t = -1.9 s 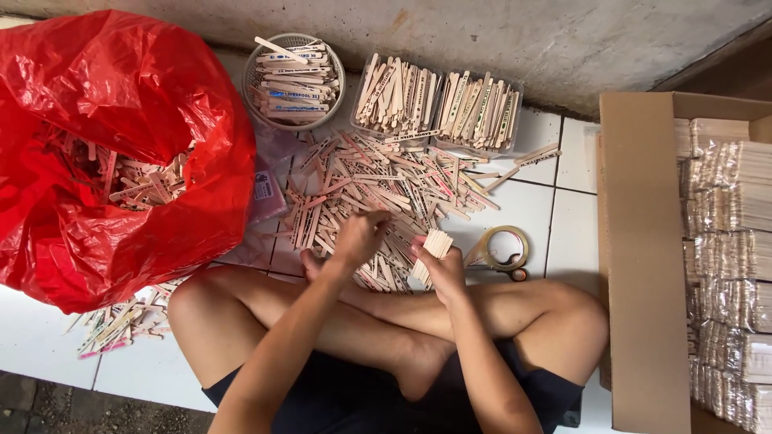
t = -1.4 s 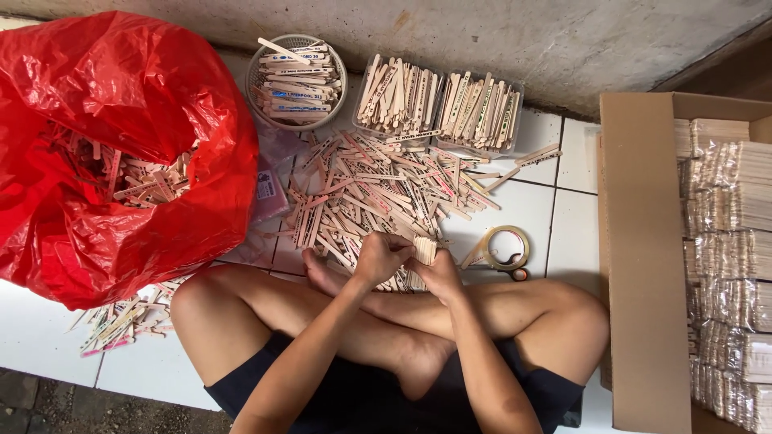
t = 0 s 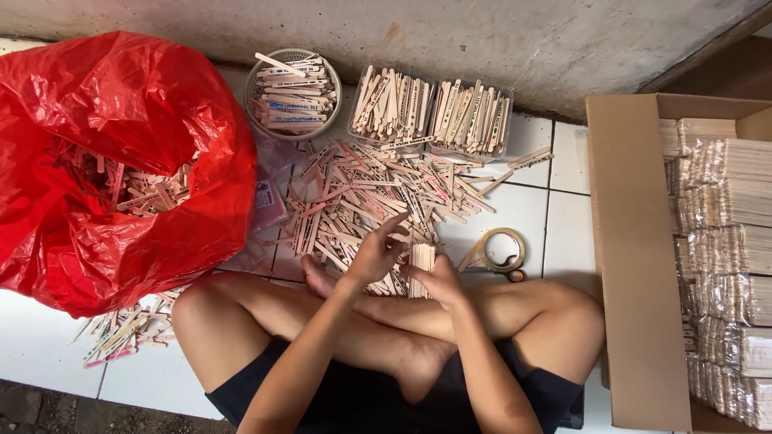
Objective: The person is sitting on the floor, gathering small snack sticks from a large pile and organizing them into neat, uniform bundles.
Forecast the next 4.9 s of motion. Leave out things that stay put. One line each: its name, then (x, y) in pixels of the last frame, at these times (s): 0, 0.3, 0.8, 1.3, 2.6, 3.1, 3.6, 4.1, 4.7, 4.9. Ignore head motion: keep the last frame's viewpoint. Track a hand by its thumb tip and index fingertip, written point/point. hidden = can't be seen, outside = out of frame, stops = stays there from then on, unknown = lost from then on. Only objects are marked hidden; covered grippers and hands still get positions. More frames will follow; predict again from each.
bundle of wooden sticks: (421, 268) (417, 274) (417, 270) (415, 270) (429, 262) (432, 252) (423, 257) (420, 261) (416, 266) (415, 266)
left hand: (404, 247)/(409, 215) (400, 262)/(408, 252) (399, 263)/(405, 247) (399, 260)/(407, 248) (388, 204)/(387, 200) (408, 262)/(401, 271) (396, 258)/(405, 252) (400, 257)/(403, 254) stops
right hand: (396, 267)/(405, 259) (383, 271)/(405, 279) (387, 270)/(413, 259) (390, 277)/(400, 261) (412, 256)/(416, 252) (417, 251)/(424, 245) (401, 257)/(410, 249) (396, 264)/(406, 254) (395, 267)/(404, 262) (395, 271)/(402, 264)

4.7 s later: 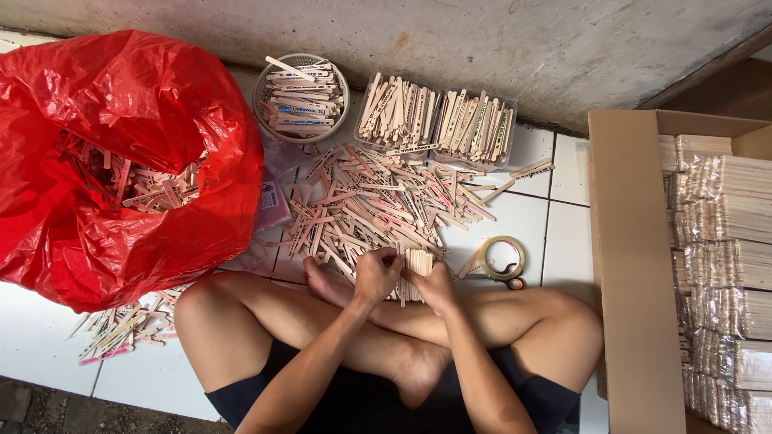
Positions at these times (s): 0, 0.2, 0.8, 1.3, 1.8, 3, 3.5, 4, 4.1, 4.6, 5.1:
bundle of wooden sticks: (417, 270) (417, 271) (412, 279) (414, 280) (410, 283) (427, 266) stops
few printed wooden sticks: hidden hidden hidden hidden hidden (386, 204) (417, 244) (415, 246) (416, 248) hidden hidden
left hand: (401, 261)/(402, 260) (400, 263)/(403, 261) (403, 278)/(413, 248) (408, 276)/(412, 258) (416, 267)/(419, 249) (374, 215)/(376, 210) (407, 267)/(415, 255) (404, 271)/(408, 255) (408, 272)/(412, 257) (409, 268)/(413, 259) (406, 270)/(406, 258)
right hand: (396, 271)/(406, 267) (396, 275)/(403, 268) (386, 280)/(398, 272) (392, 288)/(400, 272) (391, 295)/(393, 281) (409, 265)/(414, 254) (414, 258)/(422, 254) (407, 260)/(417, 255) (406, 259)/(416, 256) (412, 261)/(419, 258) (413, 261)/(421, 258)

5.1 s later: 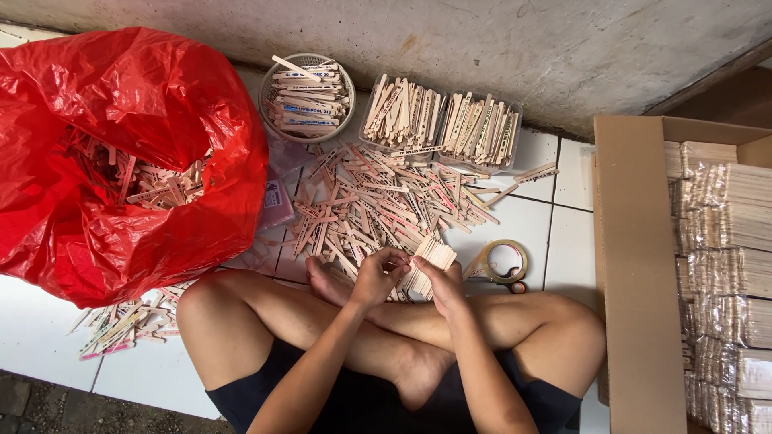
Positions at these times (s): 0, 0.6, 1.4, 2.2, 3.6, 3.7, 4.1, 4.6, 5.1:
bundle of wooden sticks: (429, 263) (428, 265) (428, 270) (417, 281) (412, 270) (411, 271) (421, 269) (427, 272) (437, 267)
small clear plastic bag: hidden hidden hidden hidden (286, 145) (289, 155) (342, 221) (377, 255) (312, 201)
left hand: (408, 271)/(409, 258) (409, 272)/(413, 262) (416, 284)/(408, 259) (314, 193)/(317, 192) (306, 160)/(307, 161) (306, 165)/(305, 165) (362, 232)/(357, 235) (380, 269)/(395, 241) (313, 215)/(320, 215)
right hand: (415, 261)/(423, 258) (415, 264)/(424, 260) (410, 268)/(418, 259) (396, 286)/(407, 276) (394, 274)/(401, 266) (393, 274)/(400, 266) (402, 263)/(406, 254) (408, 266)/(413, 257) (422, 259)/(422, 254)

